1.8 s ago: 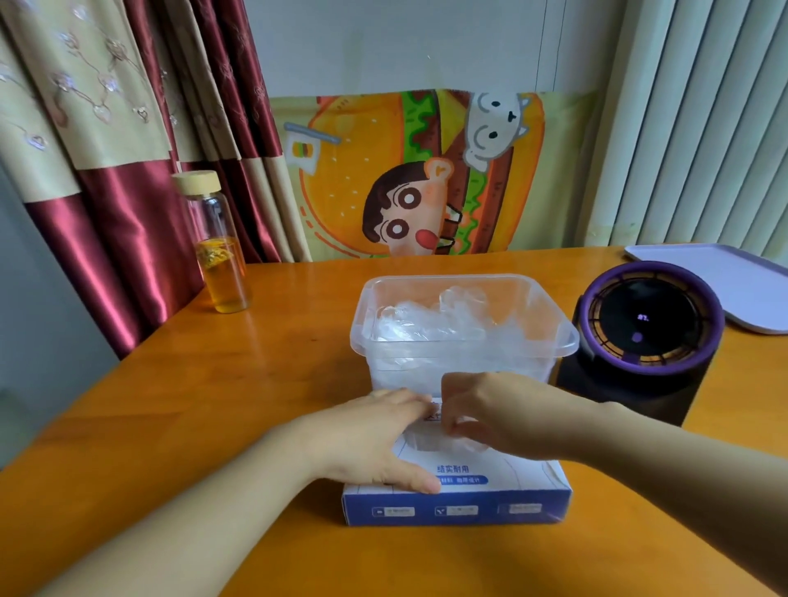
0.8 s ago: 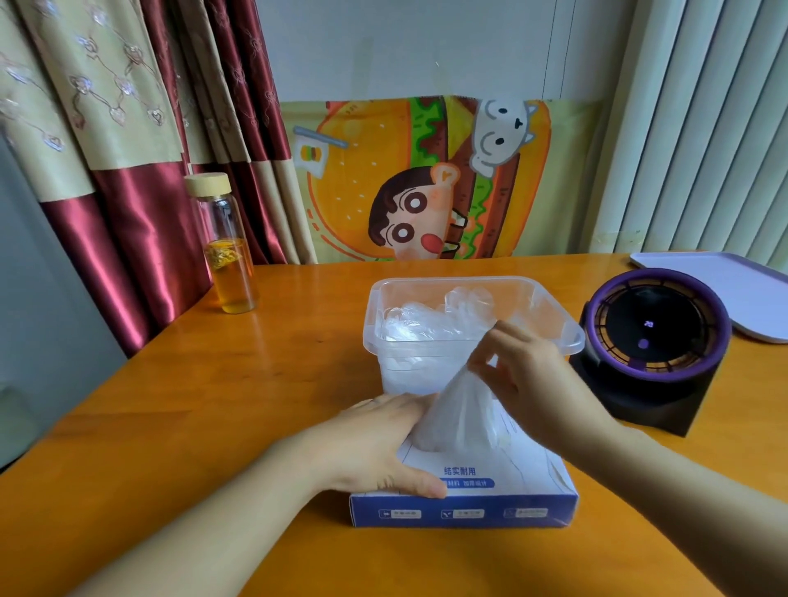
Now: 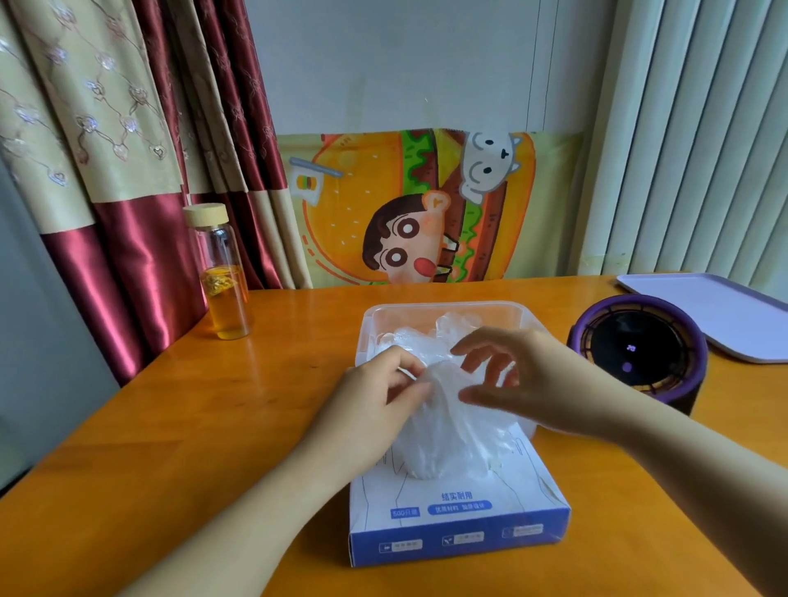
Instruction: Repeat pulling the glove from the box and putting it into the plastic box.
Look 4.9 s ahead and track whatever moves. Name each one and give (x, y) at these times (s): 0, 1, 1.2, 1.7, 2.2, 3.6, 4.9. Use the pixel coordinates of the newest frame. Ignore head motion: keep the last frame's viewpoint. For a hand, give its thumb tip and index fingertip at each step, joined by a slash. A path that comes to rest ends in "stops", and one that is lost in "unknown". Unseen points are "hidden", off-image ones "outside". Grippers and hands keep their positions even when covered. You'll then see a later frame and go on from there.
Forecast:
clear disposable plastic glove: (446, 418) (460, 356) (458, 352) (447, 317) (417, 305) (450, 362) hidden
clear disposable plastic glove: hidden hidden hidden hidden hidden (450, 433) (447, 323)
left hand: (434, 377)/(435, 373) (418, 294)/(418, 272) (411, 267)/(411, 246) (386, 230)/(387, 204) (390, 231)/(390, 237) (425, 378)/(433, 377) (411, 276)/(416, 283)
right hand: (454, 393)/(445, 350) (474, 300)/(474, 240) (471, 278)/(470, 222) (473, 269)/(442, 237) (428, 238)/(386, 191) (482, 362)/(459, 354) (476, 273)/(477, 262)

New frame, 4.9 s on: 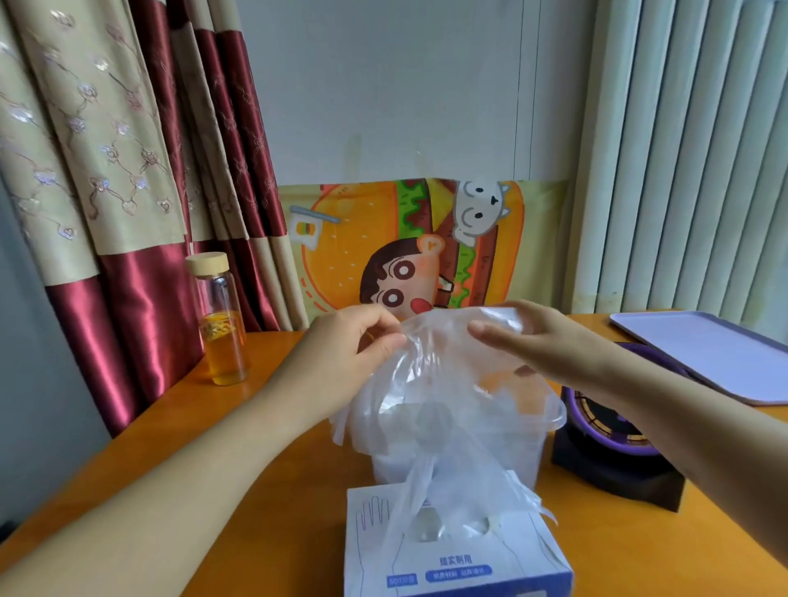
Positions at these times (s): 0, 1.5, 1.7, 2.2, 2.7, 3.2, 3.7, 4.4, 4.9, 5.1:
clear disposable plastic glove: (441, 382) (438, 300) (435, 306) (427, 316) (395, 306) (410, 356) (391, 311) (347, 363) (445, 403) (443, 413)
left hand: (405, 333)/(410, 339) (418, 277)/(450, 275) (398, 282)/(425, 273) (395, 274)/(444, 287) (317, 277)/(315, 259) (419, 302)/(406, 269) (364, 294)/(364, 287) (308, 284)/(304, 280) (437, 425)/(439, 401) (431, 430)/(445, 410)
right hand: (467, 332)/(470, 315) (419, 269)/(379, 224) (431, 267)/(391, 225) (426, 274)/(391, 231) (437, 297)/(420, 261) (436, 341)/(403, 296) (418, 302)/(376, 252) (379, 364)/(375, 324) (478, 391)/(468, 362) (477, 390)/(457, 358)

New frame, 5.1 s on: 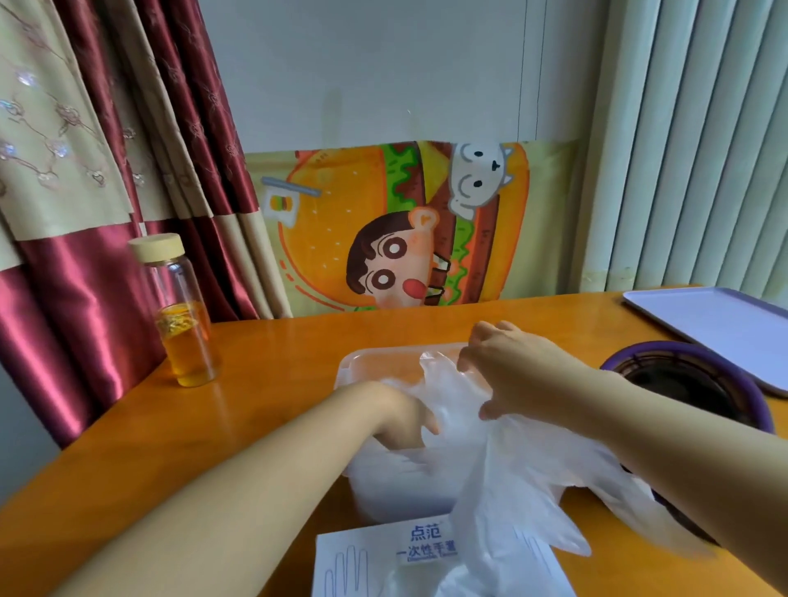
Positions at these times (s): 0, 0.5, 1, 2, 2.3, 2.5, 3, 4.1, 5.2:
clear disposable plastic glove: (437, 425) (437, 448) hidden hidden hidden hidden hidden hidden hidden
clear disposable plastic glove: (529, 468) (529, 468) (548, 460) (410, 334) (337, 370) (270, 377) (298, 456) (464, 415) hidden
left hand: (423, 448)/(441, 418) (439, 436)/(444, 394) (544, 449)/(524, 385) (314, 353)/(354, 343) (279, 353)/(322, 338) (244, 387)/(250, 345) (74, 413)/(77, 381) (440, 449)/(448, 409) outside/(447, 525)
right hand: (478, 397)/(453, 357) (459, 384)/(445, 370) (480, 408)/(477, 401) (428, 283)/(425, 304) (247, 365)/(315, 362) (200, 353)/(266, 328) (279, 386)/(261, 399) (486, 372)/(465, 345) (444, 581)/(424, 572)

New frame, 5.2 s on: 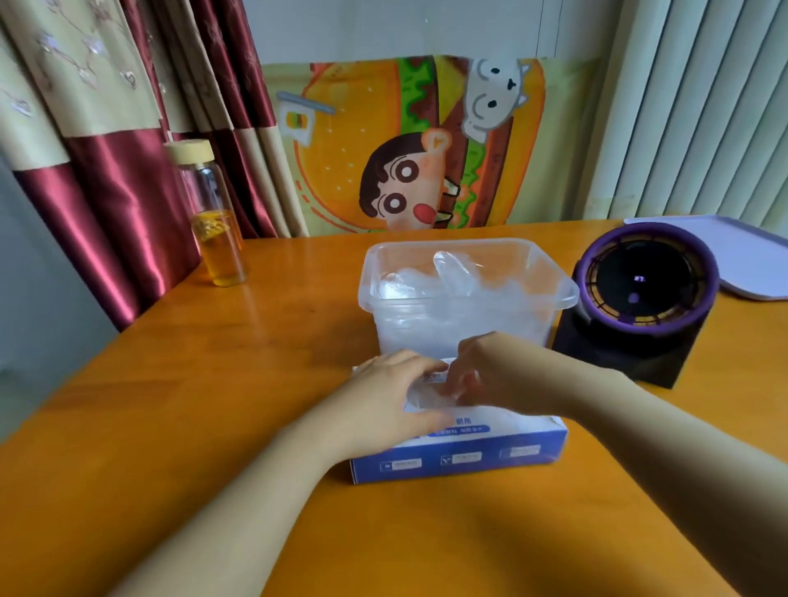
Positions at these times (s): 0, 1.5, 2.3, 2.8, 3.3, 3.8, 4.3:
clear disposable plastic glove: (431, 393) (441, 388) (462, 308) (411, 244) (390, 214) (368, 246) (370, 245)
left hand: (464, 414)/(455, 357) (462, 413)/(445, 339) (455, 321)/(359, 196) (226, 186)/(229, 287) (358, 241)/(372, 245) (360, 209)/(343, 178) (346, 210)/(349, 214)
right hand: (451, 390)/(435, 389) (447, 359)/(455, 370) (453, 244)/(454, 267) (506, 194)/(477, 212) (432, 174)/(446, 174) (350, 204)/(349, 216) (383, 204)/(395, 178)

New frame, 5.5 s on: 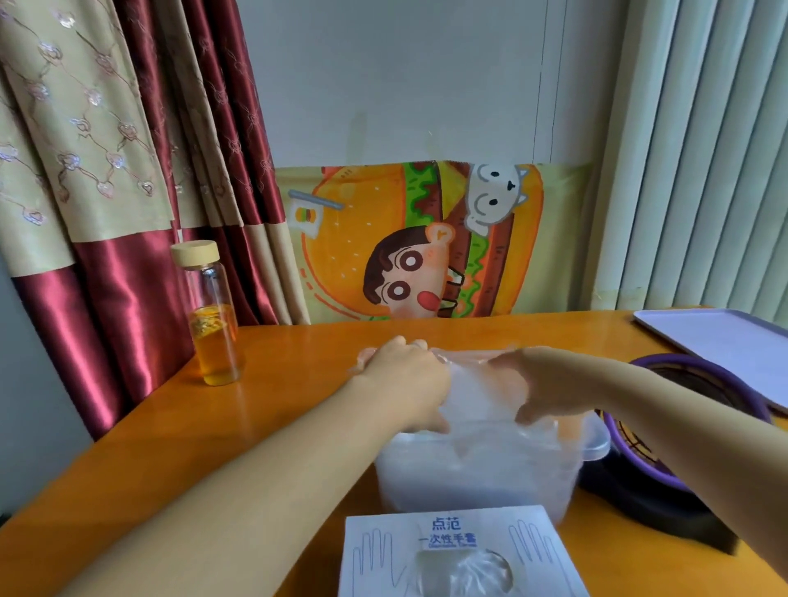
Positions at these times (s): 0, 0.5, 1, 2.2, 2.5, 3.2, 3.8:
clear disposable plastic glove: (474, 400) (466, 431) (467, 457) hidden hidden hidden hidden
clear disposable plastic glove: hidden hidden hidden (452, 565) (441, 458) (430, 392) (411, 376)
left hand: (456, 415)/(444, 386) (429, 446)/(432, 423) (459, 419)/(457, 386) outside/(465, 531) outside/(456, 522) (433, 377)/(440, 377) (393, 381)/(398, 377)
right hand: (510, 421)/(481, 356) (484, 439)/(460, 401) (476, 422)/(464, 379) (435, 511)/(435, 503) (472, 405)/(465, 416) (507, 357)/(468, 374) (499, 345)/(483, 353)

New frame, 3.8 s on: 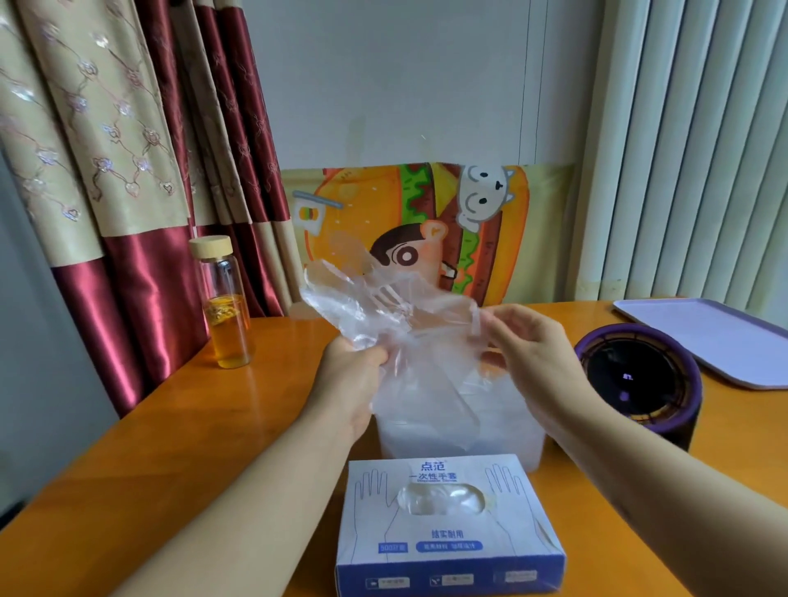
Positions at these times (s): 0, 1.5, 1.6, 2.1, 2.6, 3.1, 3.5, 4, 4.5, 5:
clear disposable plastic glove: (406, 338) (435, 361) (438, 365) (452, 395) (415, 308) (398, 294) (403, 319) (403, 355) (424, 357) (433, 342)
left hand: (391, 344)/(396, 340) (435, 403)/(430, 392) (443, 405)/(437, 394) (438, 408)/(429, 388) (434, 269)/(422, 280) (403, 246)/(402, 256) (292, 259)/(272, 247) (405, 306)/(409, 316) (402, 290)/(402, 300) (359, 275)/(365, 285)
right hand: (476, 311)/(464, 319) (473, 322)/(471, 308) (458, 365)/(450, 351) (482, 409)/(462, 384) (462, 341)/(452, 324) (414, 334)/(413, 340) (461, 316)/(453, 328) (436, 311)/(435, 338) (445, 320)/(464, 314) (453, 306)/(433, 274)

